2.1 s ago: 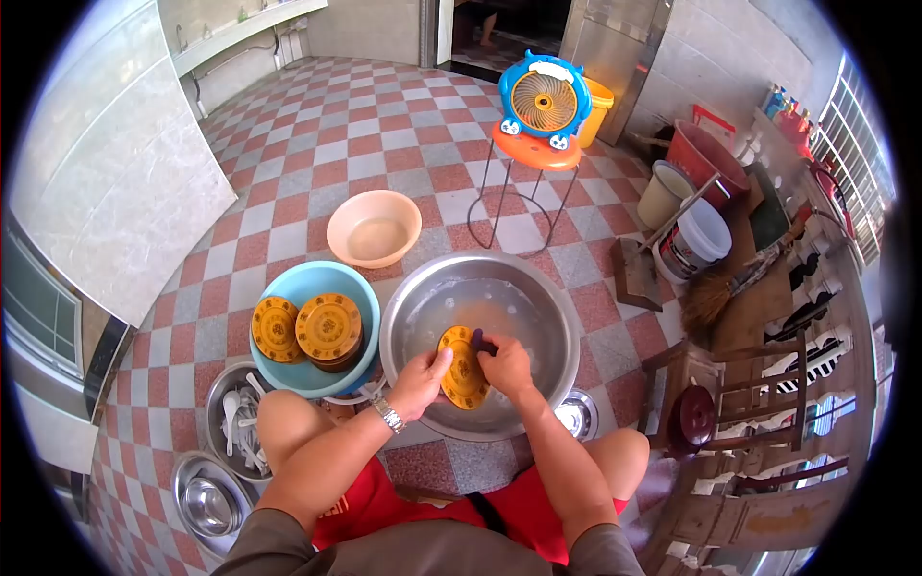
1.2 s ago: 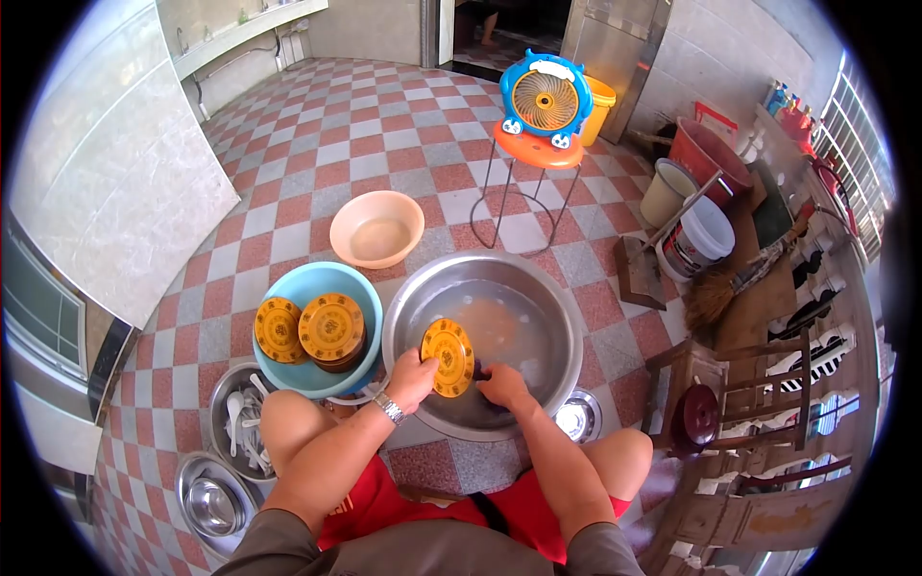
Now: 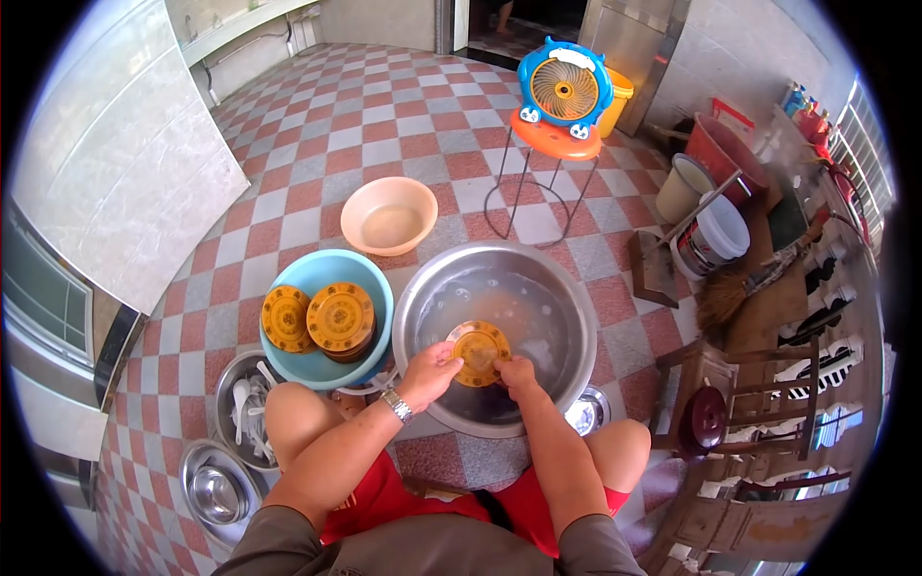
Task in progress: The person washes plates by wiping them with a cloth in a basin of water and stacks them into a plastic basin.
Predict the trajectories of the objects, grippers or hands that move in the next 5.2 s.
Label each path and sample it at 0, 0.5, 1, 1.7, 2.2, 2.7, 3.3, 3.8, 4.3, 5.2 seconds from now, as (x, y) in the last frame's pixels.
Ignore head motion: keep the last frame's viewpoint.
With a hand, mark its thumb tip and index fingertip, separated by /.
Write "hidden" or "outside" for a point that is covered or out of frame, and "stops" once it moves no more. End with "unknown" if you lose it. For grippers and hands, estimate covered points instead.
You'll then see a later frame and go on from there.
yellow patterned plate: (477, 353) (484, 344) (490, 311) (439, 329) (445, 332) (458, 351) (475, 367) (472, 319) (470, 359) (472, 367)
purple cloth: (497, 402) (497, 402) (497, 402) (473, 378) (482, 384) (474, 356) (495, 324) (490, 354) (511, 336) (501, 321)
left hand: (461, 360)/(453, 347) (458, 357)/(452, 345) (444, 327)/(453, 334) (432, 328)/(438, 324) (438, 332)/(443, 328) (464, 358)/(469, 347) (473, 376)/(482, 366) (466, 352)/(473, 333) (466, 365)/(478, 353) (455, 344)/(477, 346)
right hand: (492, 360)/(492, 360) (502, 348)/(503, 348) (520, 320)/(519, 314) (483, 393)/(493, 378) (484, 388)/(484, 379) (473, 358)/(470, 336) (494, 315)/(498, 301) (508, 319)/(486, 317) (499, 320)/(504, 318) (484, 325)/(491, 313)

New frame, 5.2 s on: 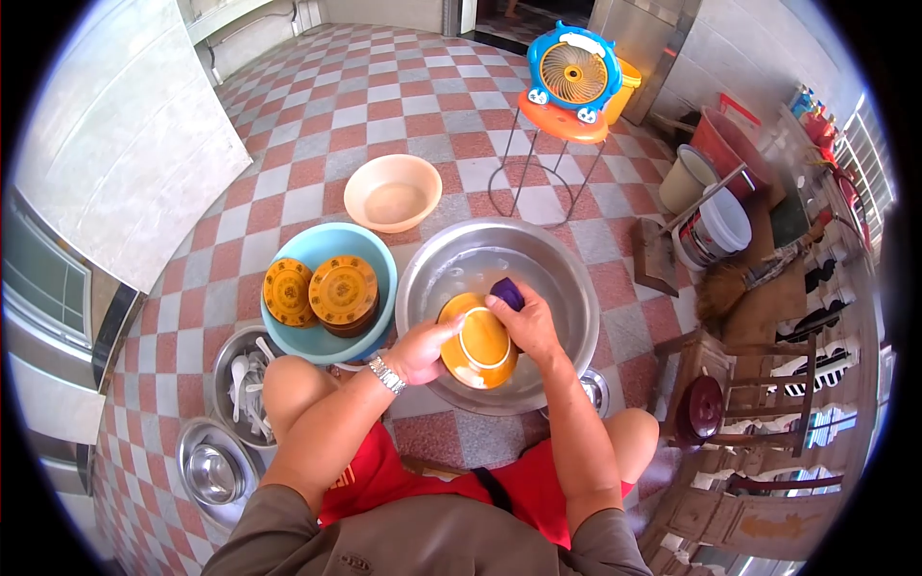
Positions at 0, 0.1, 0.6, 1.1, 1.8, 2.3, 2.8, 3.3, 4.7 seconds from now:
yellow patterned plate: (477, 341) (470, 322) (459, 297) (474, 335) (443, 301) (451, 302) (345, 265) (272, 271) (290, 290)
purple cloth: (507, 295) (511, 298) (494, 324) (514, 303) (481, 328) (491, 341) (489, 355) (485, 354) hidden
left hand: (461, 317)/(482, 320) (453, 307)/(473, 305) (454, 312)/(465, 297) (451, 318)/(479, 316) (450, 305)/(460, 297) (453, 313)/(453, 307) (337, 263)/(331, 247) (266, 294)/(267, 294) (481, 400)/(496, 387)
right hand: (490, 299)/(497, 288) (496, 294)/(501, 290) (495, 298)/(491, 297) (498, 305)/(499, 294) (472, 315)/(480, 313) (491, 351)/(502, 335) (491, 362)/(494, 348) (488, 365)/(492, 347) (511, 345)/(531, 334)

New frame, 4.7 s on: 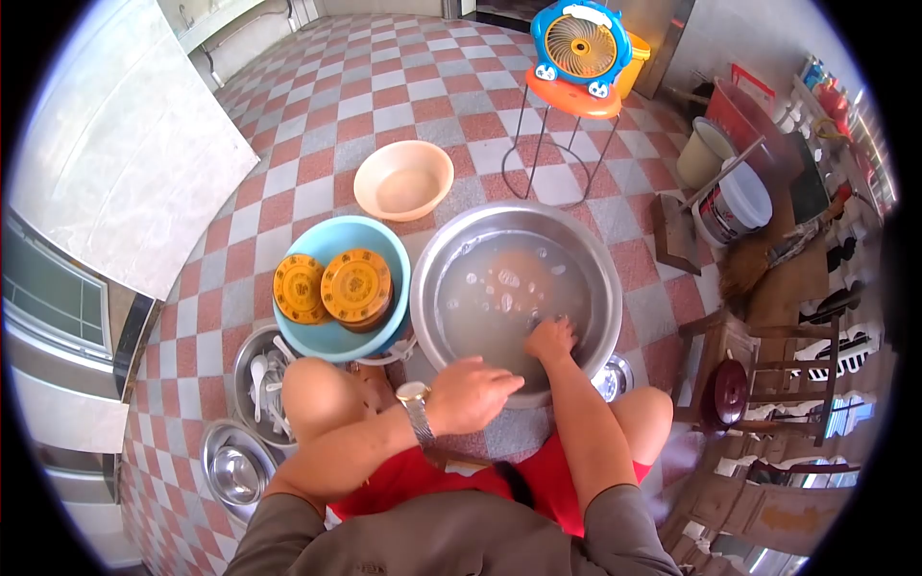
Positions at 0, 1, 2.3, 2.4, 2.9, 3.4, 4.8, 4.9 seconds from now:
yellow patterned plate: hidden (505, 299) (475, 325) (475, 326) (480, 328) (481, 321) (494, 335) (497, 351)
purple cloth: hidden (522, 355) (529, 338) (538, 332) (510, 324) (481, 328) (523, 320) (520, 325)
left hand: (501, 397)/(516, 383) (494, 391)/(504, 381) (469, 323)/(472, 317) (469, 324)/(473, 318) (472, 315)/(484, 320) (448, 295)/(484, 301) (475, 323)/(495, 319) (477, 332)/(499, 328)
right hand: (531, 333)/(552, 321) (526, 314)/(529, 313) (539, 339)/(543, 321) (540, 340)/(543, 319) (508, 327)/(504, 311) (477, 342)/(480, 309) (515, 330)/(516, 292) (514, 341)/(507, 298)

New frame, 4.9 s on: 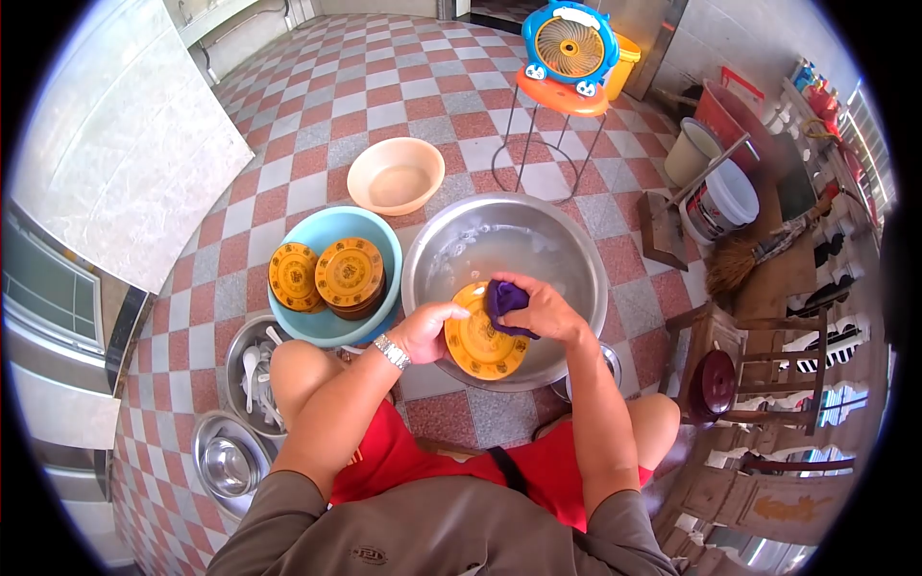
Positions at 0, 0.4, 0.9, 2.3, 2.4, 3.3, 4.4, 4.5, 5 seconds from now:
yellow patterned plate: (486, 331) (485, 312) (467, 278) (472, 285) (473, 283) (478, 299) (485, 349) (486, 342) (465, 282)
purple cloth: (507, 305) (510, 296) (490, 303) (486, 313) (486, 313) (512, 296) (500, 310) (502, 304) (484, 313)
left hand: (466, 312)/(487, 310) (469, 307)/(480, 301) (460, 295)/(461, 272) (461, 299)/(464, 278) (463, 298)/(465, 278) (464, 298)/(472, 291) (473, 321)/(491, 322) (469, 322)/(485, 322) (455, 296)/(460, 267)
right hand: (502, 321)/(494, 281) (500, 301)/(502, 273) (486, 287)/(489, 281) (483, 297)/(483, 293) (484, 297)/(485, 292) (503, 293)/(504, 276) (494, 322)/(489, 291) (493, 313)/(490, 284) (479, 299)/(478, 295)

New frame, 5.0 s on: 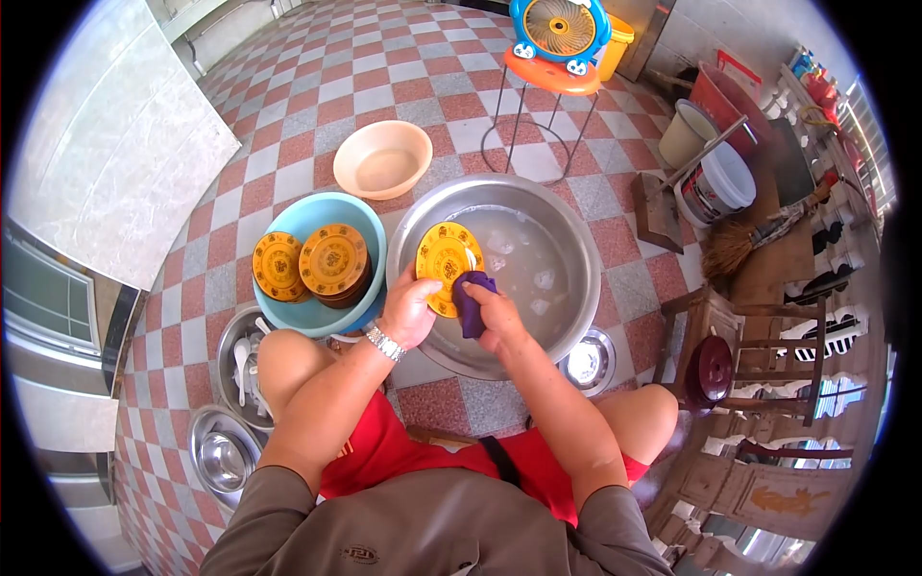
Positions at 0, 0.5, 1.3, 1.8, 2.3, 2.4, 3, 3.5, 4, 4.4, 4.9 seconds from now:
yellow patterned plate: (449, 268) (472, 285) (438, 278) (446, 303) (467, 293) (471, 295) (459, 258) (468, 271) (460, 298) (458, 293) (452, 287)
purple cloth: (471, 300) (509, 272) (493, 310) (485, 312) (456, 304) (456, 298) (494, 273) (508, 293) (512, 307) (510, 303) (490, 283)
left hand: (438, 283)/(444, 251) (455, 296)/(464, 287) (432, 294)/(438, 273) (444, 314)/(447, 300) (459, 304)/(472, 286) (461, 306)/(473, 285) (456, 284)/(459, 259) (460, 284)/(436, 254) (470, 322)/(482, 303) (455, 289)/(458, 282) (456, 297)/(463, 274)
right hand: (466, 284)/(465, 280) (502, 264)/(512, 252) (492, 315)/(499, 299) (479, 300)/(481, 293) (445, 299)/(455, 283) (442, 292)/(450, 278) (492, 254)/(501, 247) (498, 277)/(501, 271) (503, 289)/(499, 288) (508, 316)/(521, 294) (490, 273)/(489, 257)

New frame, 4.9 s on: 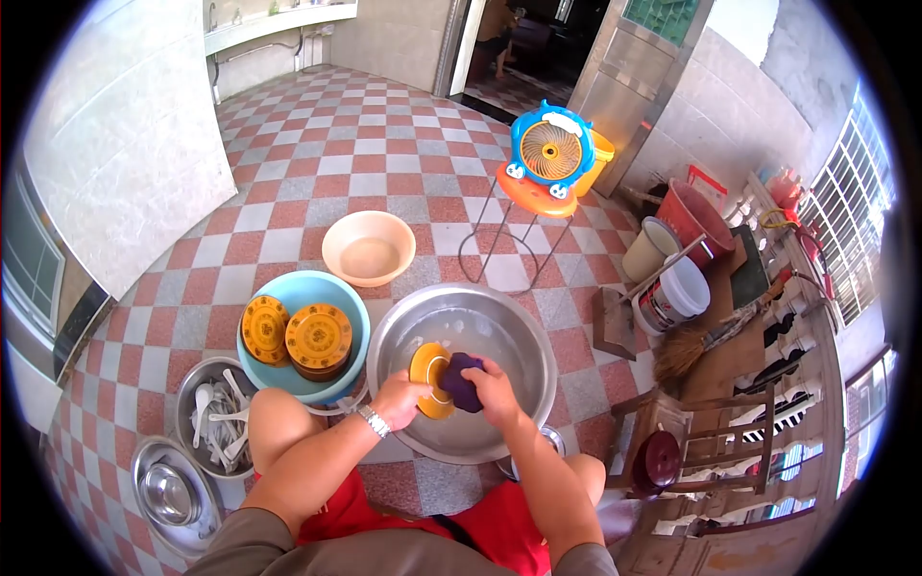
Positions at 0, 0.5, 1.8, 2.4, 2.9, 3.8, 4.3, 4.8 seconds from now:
yellow patterned plate: (431, 380) (450, 409) (440, 367) (446, 400) (450, 405) (445, 365) (446, 393) (453, 402)
left hand: (433, 389)/(440, 370) (452, 408)/(463, 394) (424, 363)/(440, 354) (439, 402)/(453, 385) (449, 416)/(463, 402) (434, 379)/(451, 364) (439, 410)/(456, 388) (451, 421)/(467, 405)
right hand: (464, 372)/(463, 358) (444, 365)/(449, 350) (470, 355)/(467, 351) (450, 368)/(452, 354) (449, 359)/(451, 351) (468, 351)/(468, 352) (450, 367)/(452, 355) (447, 359)/(450, 349)

